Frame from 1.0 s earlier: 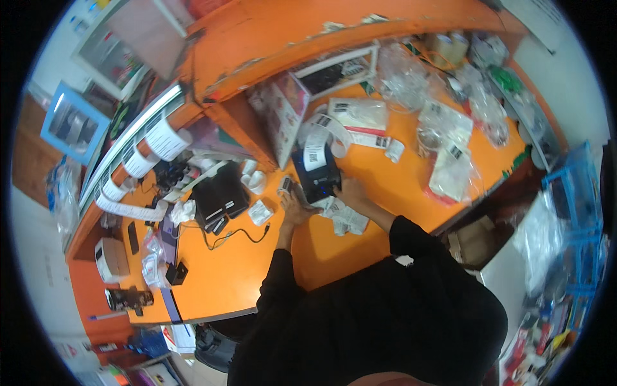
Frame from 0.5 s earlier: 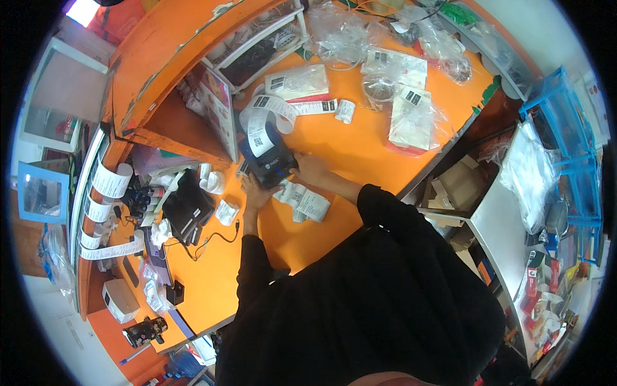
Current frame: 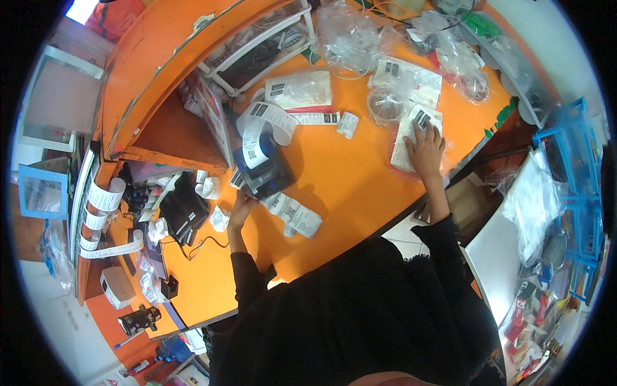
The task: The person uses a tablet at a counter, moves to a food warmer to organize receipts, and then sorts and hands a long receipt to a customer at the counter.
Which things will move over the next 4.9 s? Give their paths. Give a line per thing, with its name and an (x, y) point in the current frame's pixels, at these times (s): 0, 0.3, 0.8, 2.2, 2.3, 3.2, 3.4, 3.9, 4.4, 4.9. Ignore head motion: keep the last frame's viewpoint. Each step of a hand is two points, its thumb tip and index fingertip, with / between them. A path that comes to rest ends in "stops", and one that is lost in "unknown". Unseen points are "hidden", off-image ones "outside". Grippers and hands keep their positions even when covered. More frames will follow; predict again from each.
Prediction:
stack of printed receipts: (238, 180) (235, 191) (261, 196) (297, 202) (298, 201) (279, 210) (289, 209) (301, 209) stops
left hand: (258, 201)/(251, 184) (253, 198)/(241, 189) (274, 207)/(250, 196) (312, 223)/(312, 203) (312, 221)/(313, 203) (283, 212)/(282, 199) (294, 216)/(292, 203) (299, 216)/(298, 201) (292, 212)/(297, 199) (305, 212)/(296, 195)
right hand: (409, 135)/(419, 120) (409, 140)/(417, 122) (297, 195)/(291, 184) (300, 210)/(299, 195) (304, 205)/(308, 191) (323, 235)/(325, 240) (329, 220)/(329, 223) (316, 220)/(311, 198) (324, 212)/(330, 175) (313, 211)/(312, 186)

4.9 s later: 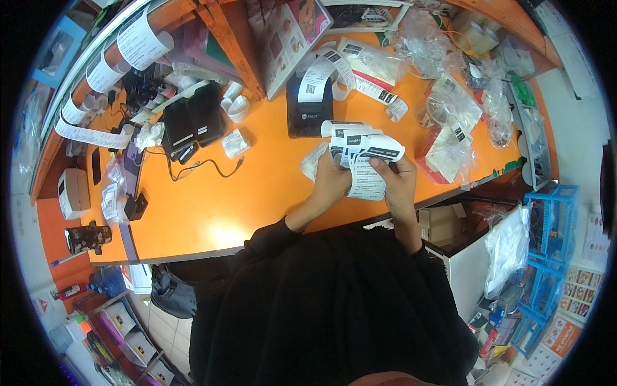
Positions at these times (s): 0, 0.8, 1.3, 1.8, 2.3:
left hand: (363, 162)/(360, 143) (358, 160)/(362, 147) (358, 159)/(359, 145) (358, 150)/(358, 140) (353, 149)/(359, 139)
right hand: (371, 164)/(376, 142) (383, 166)/(389, 148) (369, 167)/(381, 134) (390, 164)/(395, 144) (394, 156)/(400, 139)

